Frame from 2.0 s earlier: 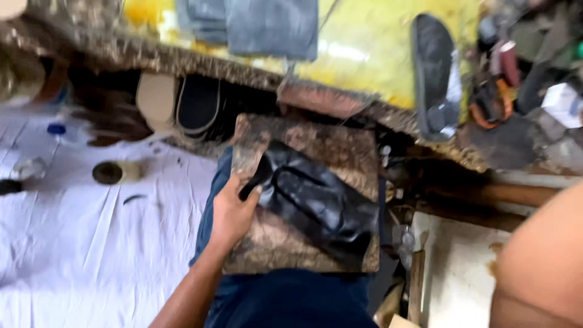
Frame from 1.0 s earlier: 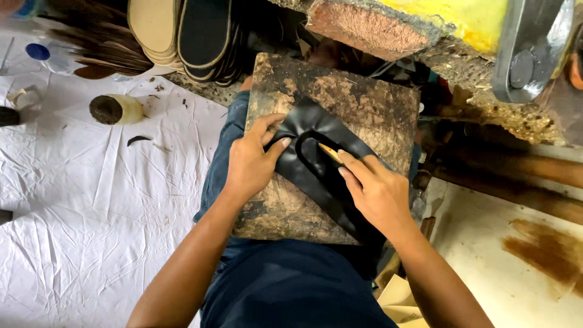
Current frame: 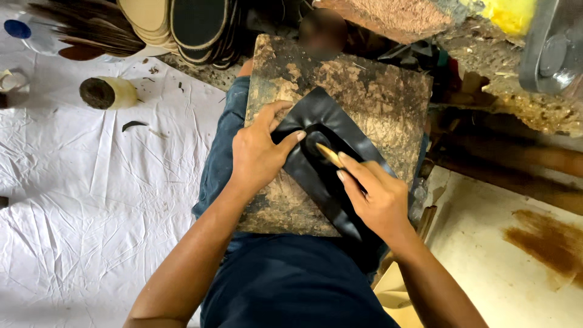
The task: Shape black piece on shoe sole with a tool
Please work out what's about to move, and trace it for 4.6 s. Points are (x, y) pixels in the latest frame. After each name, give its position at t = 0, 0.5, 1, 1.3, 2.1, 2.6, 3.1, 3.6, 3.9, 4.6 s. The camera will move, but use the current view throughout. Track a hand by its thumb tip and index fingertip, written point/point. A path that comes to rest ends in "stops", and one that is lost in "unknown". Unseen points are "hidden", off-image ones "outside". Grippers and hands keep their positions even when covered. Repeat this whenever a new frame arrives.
black leather sheet on shoe sole: (332, 169) (334, 168) (341, 169) (341, 168) (337, 178) (334, 174) (334, 180) (336, 173) (337, 176) (335, 179)
wooden tool with black grip: (343, 168) (342, 172) (351, 157) (350, 138) (348, 172) (344, 158) (339, 161) (332, 163) (337, 161) (351, 157)
left hand: (301, 132)/(290, 102) (299, 132)/(288, 102) (298, 135)/(288, 105) (298, 134)/(288, 105) (299, 133)/(286, 104) (299, 132)/(288, 101) (287, 130)/(286, 101) (284, 130)/(290, 107) (284, 132)/(291, 108) (293, 139)/(292, 105)
right hand: (342, 173)/(338, 161) (343, 175)/(337, 163) (363, 153)/(357, 155) (358, 139)/(350, 136) (355, 178)/(348, 169) (343, 163)/(341, 152) (340, 164)/(333, 154) (329, 166)/(328, 153) (335, 165)/(334, 154) (352, 162)/(346, 154)

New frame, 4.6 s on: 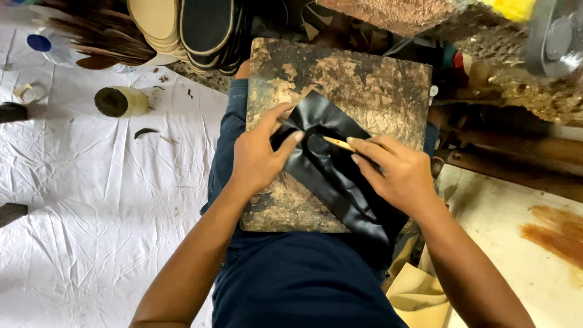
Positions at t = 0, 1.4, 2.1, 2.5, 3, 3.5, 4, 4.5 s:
black leather sheet on shoe sole: (339, 171) (343, 174) (355, 163) (354, 160) (348, 158) (353, 158) (355, 159) (361, 160)
wooden tool with black grip: (353, 149) (353, 149) (380, 173) (362, 159) (379, 139) (362, 159) (387, 156) (387, 142)
left hand: (296, 133)/(293, 101) (304, 135)/(293, 102) (286, 198)/(268, 166) (310, 166)/(293, 118) (308, 167)/(291, 121) (308, 167)/(294, 124) (308, 167)/(296, 125) (327, 171)/(332, 148)
right hand: (355, 154)/(349, 146) (358, 158)/(346, 144) (384, 177)/(386, 156) (360, 158)/(359, 151) (377, 141)/(373, 132) (360, 163)/(359, 152) (382, 159)/(379, 150) (388, 146)/(386, 136)

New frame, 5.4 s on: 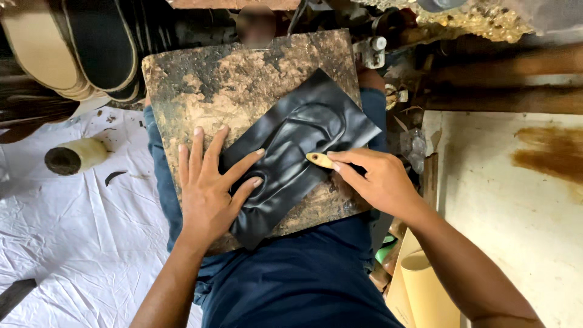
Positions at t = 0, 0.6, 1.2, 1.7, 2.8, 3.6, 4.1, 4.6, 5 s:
black leather sheet on shoe sole: (293, 155) (289, 155) (283, 154) (286, 151) (288, 151) (286, 149) (282, 156) (288, 157) (270, 149)
wooden tool with black grip: (335, 164) (365, 139) (317, 126) (364, 122) (357, 136) (376, 113) (352, 115) (312, 109) (334, 108)
left hand: (258, 177)/(259, 152) (257, 180)/(261, 153) (291, 182)/(293, 160) (299, 191)/(294, 163) (301, 198)/(296, 165) (300, 204)/(294, 168) (272, 187)/(267, 157) (249, 167)/(222, 134) (234, 154)/(213, 110)
right hand: (337, 165)/(329, 154) (362, 139)/(356, 131) (318, 129)/(317, 118) (363, 123)/(362, 118) (358, 132)/(353, 126) (371, 120)/(367, 115) (347, 116)/(343, 109) (311, 104)/(316, 105) (329, 106)/(326, 99)

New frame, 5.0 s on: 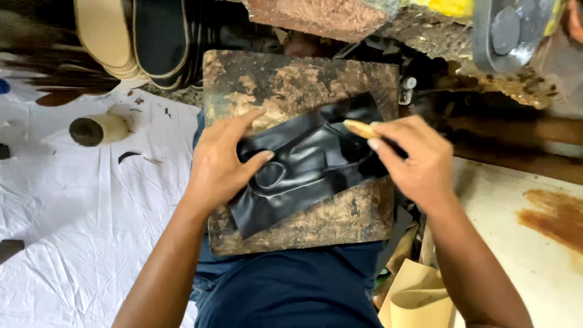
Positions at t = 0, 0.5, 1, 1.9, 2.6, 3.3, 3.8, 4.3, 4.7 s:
black leather sheet on shoe sole: (306, 162) (309, 167) (317, 169) (317, 175) (316, 180) (308, 169) (308, 170) (306, 170) (309, 175)
wooden tool with black grip: (376, 136) (358, 141) (330, 158) (356, 169) (341, 167) (330, 158) (335, 158) (333, 153) (326, 168)
left hand: (271, 160)/(263, 116) (269, 162)/(260, 114) (272, 163)/(263, 118) (270, 160)/(266, 128) (267, 164)/(266, 132) (258, 157)/(257, 127) stops
right hand: (371, 134)/(370, 126) (359, 142)/(359, 142) (331, 158)/(328, 155) (350, 171)/(347, 167) (343, 170)/(342, 167) (331, 160)/(331, 157) (334, 158)/(334, 155) (323, 161)/(323, 158) (325, 167)/(322, 164)

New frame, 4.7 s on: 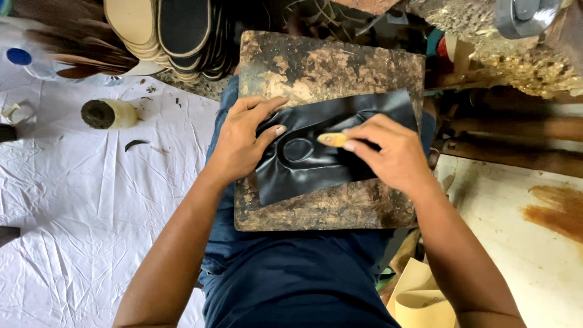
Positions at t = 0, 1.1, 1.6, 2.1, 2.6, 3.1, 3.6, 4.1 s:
black leather sheet on shoe sole: (333, 146) (339, 139) (358, 133) (348, 133) (339, 149) (325, 152) (308, 127) (315, 120)
wooden tool with black grip: (349, 142) (349, 154) (431, 143) (413, 130) outside outside stops
left hand: (280, 126)/(284, 96) (280, 121)/(284, 90) (322, 156)/(322, 116) (344, 199)/(355, 156) (309, 146)/(305, 105) (291, 164)/(293, 152) (270, 128)/(261, 98) (258, 74)/(246, 58)
right hand: (349, 139)/(347, 136) (355, 152)/(353, 147) (429, 142)/(431, 134) (412, 126)/(416, 122) outside (381, 153)/(366, 161) (334, 191)/(337, 162) (364, 177)/(368, 150)

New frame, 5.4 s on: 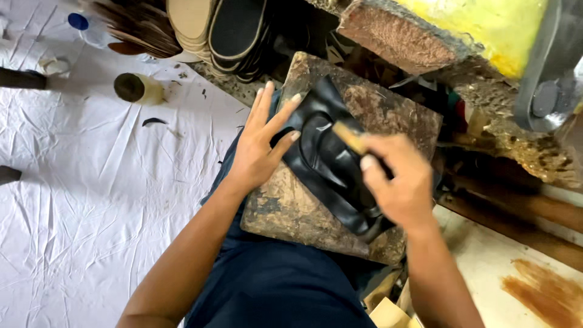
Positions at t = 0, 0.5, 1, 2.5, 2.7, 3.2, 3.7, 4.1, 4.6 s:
black leather sheet on shoe sole: (337, 162) (333, 163) (337, 167) (330, 162) (330, 162) (332, 164) (346, 175) (331, 172) (308, 146)
wooden tool with black grip: (366, 150) (350, 179) (346, 164) (327, 136) (335, 136) (351, 152) (544, 15) outside outside
left hand: (294, 134)/(296, 103) (301, 134)/(310, 112) (299, 134)/(307, 109) (286, 127)/(300, 106) (288, 127)/(300, 104) (284, 124)/(283, 91) (303, 137)/(296, 125) (291, 146)/(285, 126) (283, 140)/(281, 124)
right hand: (377, 151)/(372, 134) (346, 180)/(346, 172) (341, 162)/(344, 155) (325, 139)/(326, 132) (330, 136)/(333, 131) (343, 160)/(343, 149) (519, 25)/(538, 3) (358, 179)/(368, 139) (319, 181)/(319, 171)

